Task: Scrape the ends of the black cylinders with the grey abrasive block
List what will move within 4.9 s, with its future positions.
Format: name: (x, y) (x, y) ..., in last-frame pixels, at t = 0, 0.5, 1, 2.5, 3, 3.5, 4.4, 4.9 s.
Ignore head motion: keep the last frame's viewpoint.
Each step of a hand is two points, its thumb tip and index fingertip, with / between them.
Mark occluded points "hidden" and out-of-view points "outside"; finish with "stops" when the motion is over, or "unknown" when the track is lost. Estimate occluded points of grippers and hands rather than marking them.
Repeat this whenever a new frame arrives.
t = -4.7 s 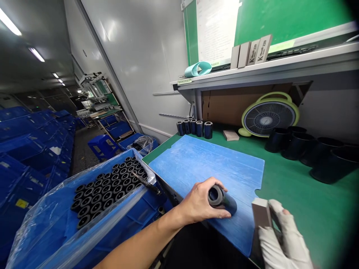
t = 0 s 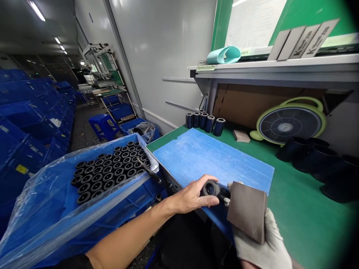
black cylinder: (215, 193) (239, 201) (235, 204) (241, 202) (229, 199) (231, 202) (231, 199) (232, 198)
grey abrasive block: (247, 211) (263, 208) (236, 201) (261, 213) (247, 199) (235, 189) (236, 179) (238, 182)
left hand: (222, 203)/(220, 181) (243, 220)/(242, 194) (236, 211)/(243, 200) (243, 219)/(242, 195) (238, 211)/(243, 199) (239, 211)/(243, 199) (239, 209)/(243, 199) (241, 212)/(244, 195)
right hand: (237, 224)/(222, 206) (260, 216)/(265, 202) (232, 201)/(234, 191) (254, 222)/(252, 202) unknown

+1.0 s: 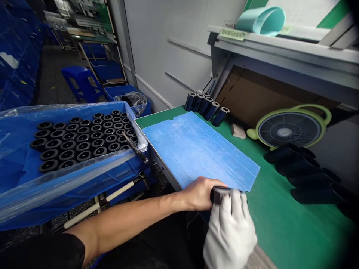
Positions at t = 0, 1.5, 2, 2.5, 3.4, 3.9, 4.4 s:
black cylinder: (220, 195) (227, 195) (215, 189) (216, 192) (217, 190) (218, 189) (229, 194)
grey abrasive block: (224, 194) (246, 208) (235, 194) (225, 182) (229, 174) (230, 177) (249, 212)
left hand: (221, 202)/(228, 192) (225, 210)/(229, 188) (222, 202)/(228, 192) (223, 201)/(228, 191) (223, 200)/(228, 191) (225, 203)/(230, 188) (226, 207)/(230, 186)
right hand: (221, 195)/(223, 185) (238, 217)/(239, 197) unknown

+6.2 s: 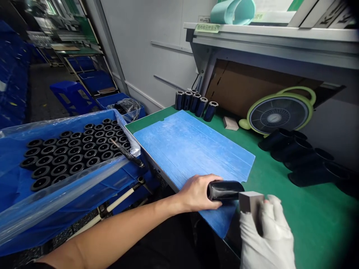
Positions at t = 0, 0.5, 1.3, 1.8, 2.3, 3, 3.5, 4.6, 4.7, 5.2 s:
black cylinder: (225, 191) (227, 193) (222, 191) (223, 200) (227, 194) (219, 193) (224, 189) (228, 176) (227, 190) (223, 173)
grey abrasive block: hidden hidden (237, 183) (235, 198) (274, 200) (231, 192) (289, 232) (232, 186) (229, 217) (236, 169)
left hand: (223, 205)/(226, 182) (224, 209)/(223, 187) (223, 205)/(230, 183) (224, 207)/(230, 185) (225, 210)/(228, 184) (224, 208)/(228, 187) (226, 193)/(229, 170) (227, 156)/(234, 170) stops

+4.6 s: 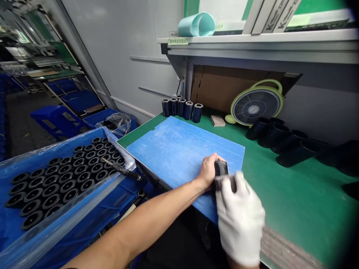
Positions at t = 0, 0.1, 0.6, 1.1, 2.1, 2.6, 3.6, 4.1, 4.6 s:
black cylinder: (221, 173) (223, 188) (217, 172) (216, 175) (221, 200) (227, 203) (216, 195) (222, 201) (217, 191)
grey abrasive block: (225, 183) (228, 214) (227, 166) (226, 171) (240, 202) (250, 222) (229, 180) (233, 207) (229, 167)
left hand: (217, 155)/(226, 167) (217, 154)/(226, 167) (217, 155)/(224, 166) (216, 154)/(223, 166) (225, 215)/(211, 184) (232, 220)/(223, 193) (226, 209)/(223, 189) stops
right hand: (221, 195)/(222, 192) (220, 193)/(222, 191) (220, 178)/(222, 179) (220, 182)/(221, 180) unknown

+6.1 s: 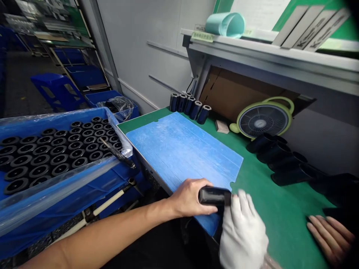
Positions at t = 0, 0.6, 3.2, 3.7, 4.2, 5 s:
black cylinder: (214, 197) (214, 198) (215, 195) (214, 184) (212, 172) (208, 165)
grey abrasive block: hidden (229, 205) hidden hidden (255, 209) (219, 157)
left hand: (217, 209)/(215, 188) (217, 209)/(215, 189) (214, 210)/(214, 185) (216, 191)/(215, 165) (218, 143)/(222, 158) (217, 147)/(221, 159)

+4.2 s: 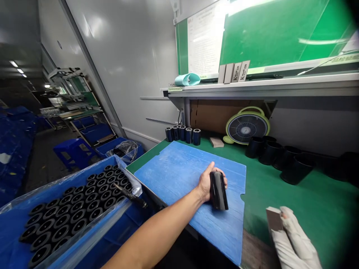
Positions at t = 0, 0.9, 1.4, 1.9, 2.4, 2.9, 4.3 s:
black cylinder: (219, 191) (214, 185) (215, 194) (216, 205) (208, 209) (213, 211) (217, 209)
grey abrasive block: (275, 222) (218, 174) (233, 194) (254, 222) (214, 203) (217, 214) (268, 196)
left hand: (213, 161)/(223, 174) (215, 165)/(223, 175) (206, 165)/(219, 176) (222, 222)/(210, 194) (219, 225)/(215, 200) stops
right hand: (271, 230)/(281, 212) (219, 193)/(217, 183) unknown

